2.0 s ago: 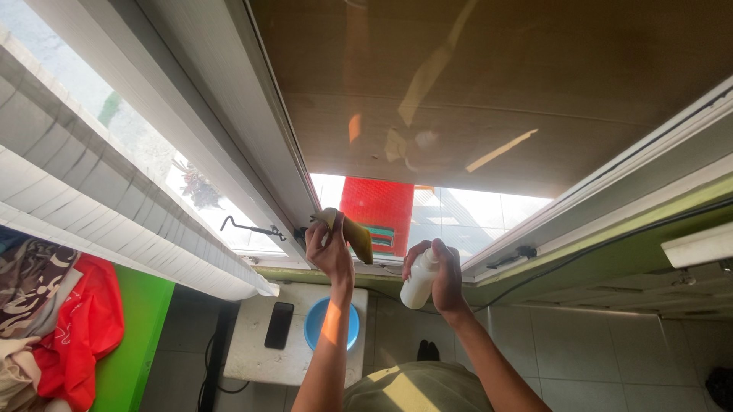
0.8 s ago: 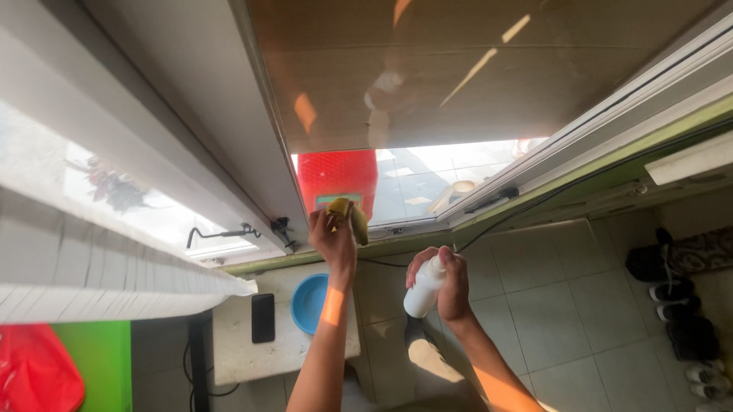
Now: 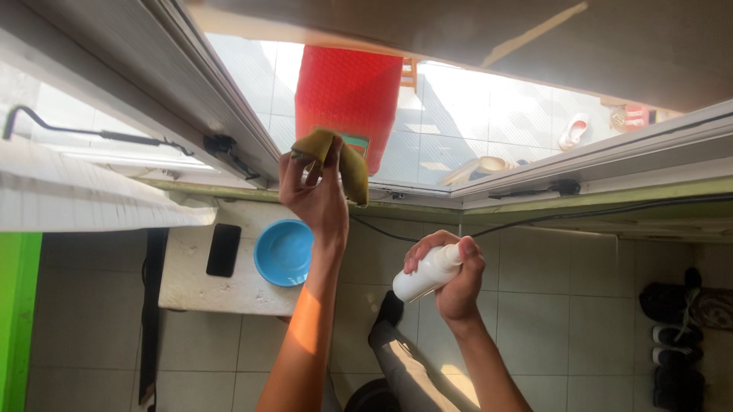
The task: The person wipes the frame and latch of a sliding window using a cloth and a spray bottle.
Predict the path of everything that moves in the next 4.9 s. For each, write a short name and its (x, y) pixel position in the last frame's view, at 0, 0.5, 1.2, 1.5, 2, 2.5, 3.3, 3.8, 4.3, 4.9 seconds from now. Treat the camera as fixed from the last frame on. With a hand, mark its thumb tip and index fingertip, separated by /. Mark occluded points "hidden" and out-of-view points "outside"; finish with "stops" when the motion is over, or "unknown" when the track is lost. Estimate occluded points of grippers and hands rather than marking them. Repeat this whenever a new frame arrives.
yellow cleaning cloth: (334, 158) (388, 131) (355, 150) (318, 147) (353, 138) (362, 153) (293, 171) (281, 201) (286, 207) (330, 166)
white spray bottle: (428, 272) (437, 268) (414, 263) (405, 255) (415, 254) (413, 250) (402, 243) (401, 246) (378, 247) (400, 249)
left hand: (334, 145)/(325, 143) (401, 142)/(390, 143) (361, 160)/(357, 156) (327, 148)/(313, 148) (368, 140)/(358, 147) (363, 164)/(364, 158) (298, 159)/(285, 156) (286, 193)/(276, 193) (291, 201)/(284, 200) (341, 164)/(334, 164)
right hand: (469, 238)/(422, 261) (473, 236)/(430, 258) (445, 227)/(409, 254) (436, 220)/(400, 247) (449, 220)/(410, 244) (447, 217)/(409, 241) (437, 211)/(402, 233) (432, 209)/(402, 237) (407, 210)/(379, 238) (437, 213)/(401, 240)

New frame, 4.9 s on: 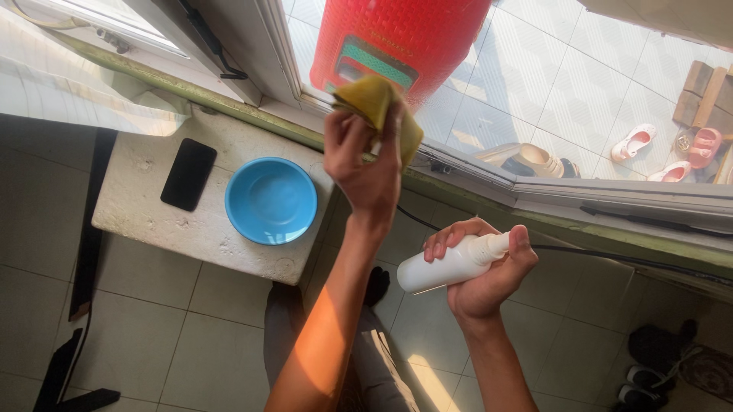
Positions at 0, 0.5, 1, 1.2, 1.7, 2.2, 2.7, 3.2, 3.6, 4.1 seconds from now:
yellow cleaning cloth: (378, 110) (423, 134) (343, 127) (379, 135) (484, 154) (408, 133) (410, 171) (434, 117) (431, 111) (441, 115)
white spray bottle: (449, 263) (465, 273) (459, 273) (464, 270) (474, 272) (472, 279) (475, 277) (479, 276) stops
left hand: (396, 112)/(385, 109) (421, 149)/(427, 139) (346, 113)/(336, 109) (387, 120)/(374, 115) (466, 168)/(486, 157) (411, 150)/(408, 139) (402, 136)/(393, 130) (460, 158)/(421, 110) (454, 156)/(451, 121) (460, 163)/(499, 149)
right hand: (525, 229)/(452, 249) (545, 241)/(469, 257) (535, 239)/(461, 257) (543, 236)/(465, 254) (556, 243)/(476, 256) (549, 249)/(471, 263) (546, 248)/(474, 260) (549, 245)/(478, 258) stops

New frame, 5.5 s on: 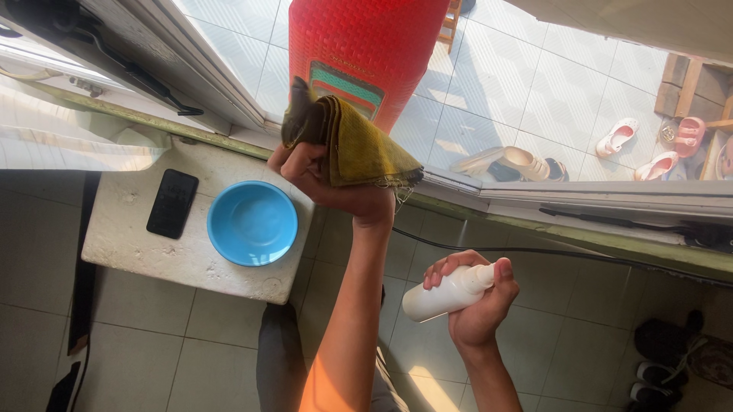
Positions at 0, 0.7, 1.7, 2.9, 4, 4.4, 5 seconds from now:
yellow cleaning cloth: (347, 140) (349, 130) (365, 132) (368, 160) (360, 139) (325, 144) (382, 163)
white spray bottle: (448, 293) (448, 293) (444, 292) (427, 294) (434, 280) (464, 275) (479, 282)
left hand: (361, 129)/(319, 143) (371, 126)/(364, 110) (409, 149)/(419, 149) (379, 171)/(384, 148) (369, 148)/(345, 123) (324, 146)/(304, 119) (383, 164)/(367, 144)
right hand: (507, 260)/(447, 275) (510, 260)/(447, 275) (505, 259)/(443, 274) (490, 259)/(429, 279) (508, 254)/(441, 265) (531, 246)/(479, 258) (552, 258)/(486, 272)

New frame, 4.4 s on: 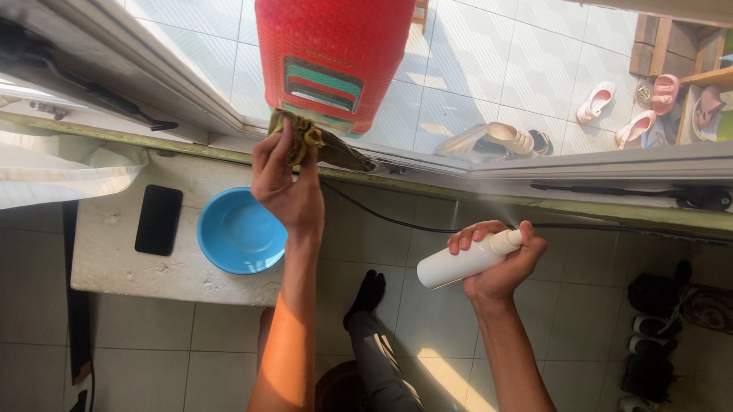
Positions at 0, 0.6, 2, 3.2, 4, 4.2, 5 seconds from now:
yellow cleaning cloth: (313, 142) (373, 156) (433, 168) (380, 166) (410, 170) (412, 172) (444, 176)
white spray bottle: (466, 260) (482, 266) (504, 293) (464, 279) (470, 283) (468, 283) (483, 287)
left hand: (312, 143)/(288, 118) (374, 156)/(356, 138) (439, 174)/(436, 156) (377, 171)/(377, 155) (413, 192)/(447, 175) (421, 188)/(452, 174) (453, 187)/(483, 177)
right hand: (530, 225)/(479, 242) (552, 236)/(487, 256) (576, 265)/(505, 278) (522, 259)/(467, 264) (523, 267)/(471, 272) (521, 265)/(470, 271) (542, 271)/(488, 276)

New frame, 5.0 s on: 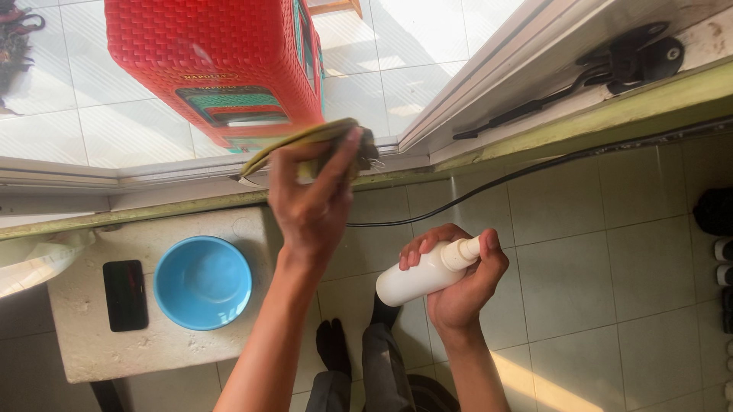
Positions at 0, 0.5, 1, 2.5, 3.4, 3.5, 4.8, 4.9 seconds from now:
yellow cleaning cloth: (315, 148) (351, 132) (321, 153) (168, 242) (157, 176) (178, 173) (222, 167) (226, 162)
white spray bottle: (425, 272) (410, 272) (409, 270) (247, 254) (249, 264) (260, 263) (288, 270) (297, 268)
left hand: (347, 158)/(354, 132) (372, 152)/(405, 112) (341, 171)/(370, 144) (154, 244)/(129, 238) (141, 173)/(124, 163) (167, 171)/(151, 160) (198, 160)/(183, 148) (219, 158)/(192, 143)
right hand: (494, 231)/(430, 255) (474, 228)/(413, 256) (470, 226)/(415, 254) (262, 195)/(248, 233) (282, 207)/(254, 252) (297, 206)/(264, 251) (337, 210)/(291, 254) (349, 212)/(301, 255)

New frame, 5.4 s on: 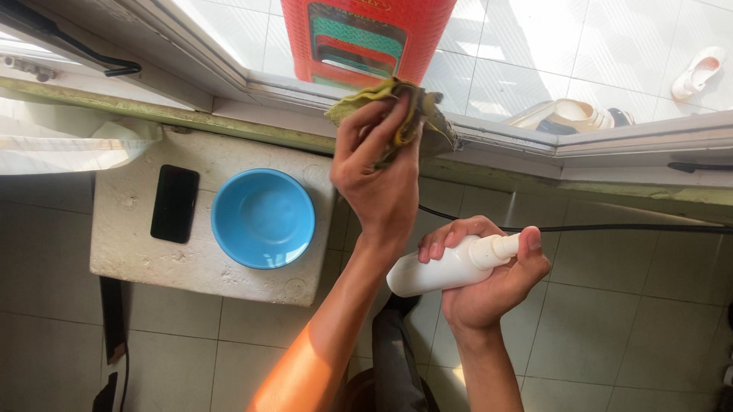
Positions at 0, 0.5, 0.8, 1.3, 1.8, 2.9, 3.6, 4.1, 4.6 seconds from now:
yellow cleaning cloth: (399, 114) (308, 97) (327, 88) (320, 110) (380, 136) (430, 126) (307, 110) (388, 144) (365, 123)
white spray bottle: (449, 264) (425, 260) (410, 259) (393, 265) (410, 265) (483, 286) (448, 277) (424, 275) (450, 277)
left hand: (418, 126)/(407, 99) (302, 90)/(275, 64) (335, 94)/(308, 65) (275, 85)/(267, 71) (347, 108)/(343, 97) (433, 131)/(430, 102) (281, 91)/(260, 70) (366, 114)/(363, 103) (344, 109)/(324, 85)
right hand: (540, 233)/(451, 252) (517, 224)/(427, 247) (504, 219)/(415, 246) (482, 220)/(398, 251) (497, 221)/(413, 250) (588, 259)/(485, 271) (546, 240)/(455, 262) (520, 234)/(429, 262) (556, 242)/(458, 263)

